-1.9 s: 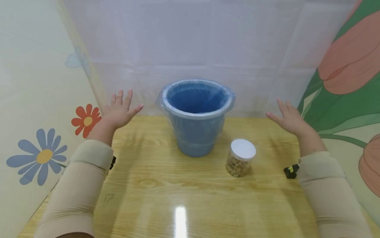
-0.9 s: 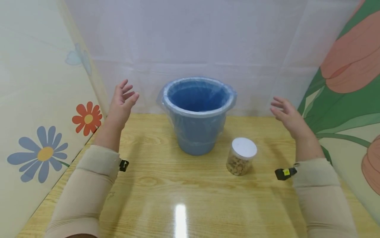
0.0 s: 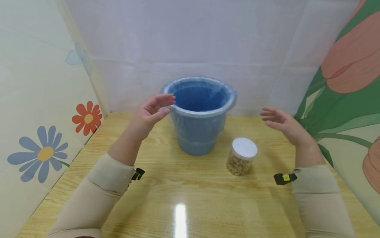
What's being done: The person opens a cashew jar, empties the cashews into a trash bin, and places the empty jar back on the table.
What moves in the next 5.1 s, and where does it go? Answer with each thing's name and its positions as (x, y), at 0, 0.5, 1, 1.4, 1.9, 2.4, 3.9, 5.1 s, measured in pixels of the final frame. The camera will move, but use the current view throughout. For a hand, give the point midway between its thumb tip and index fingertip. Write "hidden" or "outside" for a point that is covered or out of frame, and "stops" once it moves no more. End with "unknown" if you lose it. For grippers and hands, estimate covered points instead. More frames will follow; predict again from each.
clear plastic jar of cashews: (240, 161) (240, 161) (240, 161) (240, 161) (240, 161) (240, 161) (239, 162) (235, 153)
white round jar lid: (245, 147) (245, 147) (245, 147) (245, 147) (245, 147) (244, 147) (243, 146) (238, 137)
left hand: (165, 104) (190, 124) (207, 136) (217, 141) (224, 143) (230, 148) (229, 152) (226, 143)
right hand: (258, 115) (252, 123) (249, 132) (246, 138) (243, 147) (241, 150) (237, 154) (233, 146)

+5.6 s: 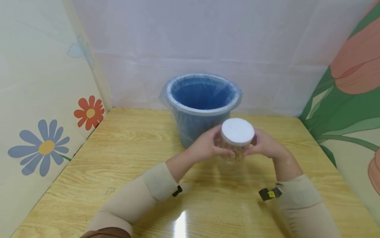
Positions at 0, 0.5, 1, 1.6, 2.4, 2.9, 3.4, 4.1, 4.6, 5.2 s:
clear plastic jar of cashews: (235, 151) (228, 147) (224, 149) (227, 145) (231, 151) (229, 158) (229, 158) (227, 150) (228, 155) (229, 161)
white round jar lid: (238, 131) (229, 127) (225, 129) (228, 124) (225, 132) (219, 141) (218, 141) (216, 135) (220, 136) (222, 140)
left hand: (226, 139) (219, 137) (215, 139) (218, 134) (212, 129) (215, 142) (215, 142) (214, 135) (208, 134) (209, 134)
right hand: (232, 141) (225, 138) (220, 142) (222, 139) (222, 145) (219, 154) (217, 153) (214, 145) (218, 147) (220, 152)

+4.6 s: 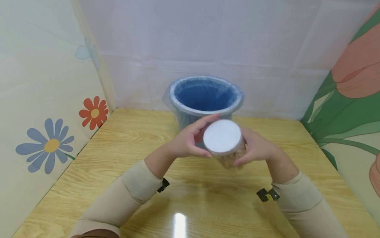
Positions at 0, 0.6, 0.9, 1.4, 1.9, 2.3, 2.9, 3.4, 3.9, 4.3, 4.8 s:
clear plastic jar of cashews: (230, 155) (230, 161) (230, 159) (230, 150) (229, 142) (230, 142) (230, 150) (229, 150) (229, 141) (227, 136) (229, 139)
white round jar lid: (222, 136) (224, 140) (224, 138) (223, 130) (221, 123) (222, 123) (221, 131) (221, 129) (220, 122) (219, 117) (221, 119)
left hand: (210, 135) (211, 134) (212, 135) (211, 129) (211, 122) (207, 122) (209, 127) (210, 128) (209, 120) (208, 117) (206, 117)
right hand: (220, 147) (222, 152) (222, 151) (221, 144) (217, 135) (219, 135) (220, 141) (220, 142) (218, 134) stops

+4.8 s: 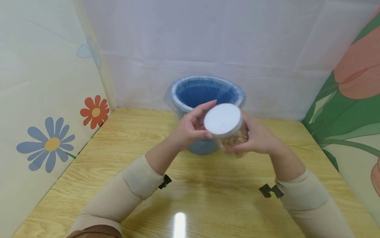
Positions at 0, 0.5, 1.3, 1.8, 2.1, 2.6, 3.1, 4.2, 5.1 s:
clear plastic jar of cashews: (230, 139) (232, 147) (230, 147) (229, 139) (228, 134) (230, 135) (230, 148) (225, 135) (228, 140)
white round jar lid: (223, 119) (223, 127) (221, 126) (219, 120) (219, 116) (222, 115) (222, 128) (215, 114) (220, 119)
right hand: (220, 132) (222, 140) (220, 140) (217, 132) (217, 129) (219, 128) (221, 141) (213, 129) (218, 132)

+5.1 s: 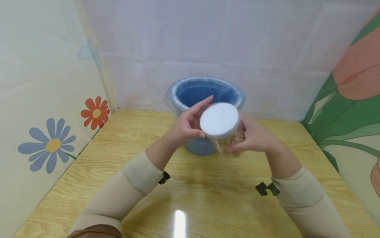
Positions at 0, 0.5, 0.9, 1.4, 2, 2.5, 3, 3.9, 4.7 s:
clear plastic jar of cashews: (227, 140) (226, 143) (224, 138) (223, 133) (226, 143) (226, 145) (225, 137) (223, 134) (227, 139)
white round jar lid: (220, 120) (216, 123) (214, 116) (213, 113) (217, 122) (217, 125) (215, 116) (213, 114) (219, 118)
left hand: (202, 115) (205, 119) (205, 115) (204, 112) (205, 118) (207, 122) (206, 115) (204, 113) (202, 116)
right hand: (217, 133) (216, 137) (212, 131) (211, 128) (215, 137) (216, 139) (213, 131) (211, 128) (218, 133)

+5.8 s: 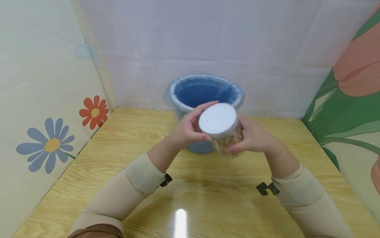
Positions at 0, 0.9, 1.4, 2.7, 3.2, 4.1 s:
clear plastic jar of cashews: (226, 139) (227, 134) (226, 145) (224, 133) (231, 127) (244, 117)
white round jar lid: (218, 119) (219, 115) (217, 125) (210, 112) (199, 112) (205, 141)
left hand: (207, 119) (205, 115) (207, 123) (199, 111) (190, 111) (196, 141)
right hand: (217, 133) (217, 129) (217, 139) (215, 131) (221, 128) (235, 116)

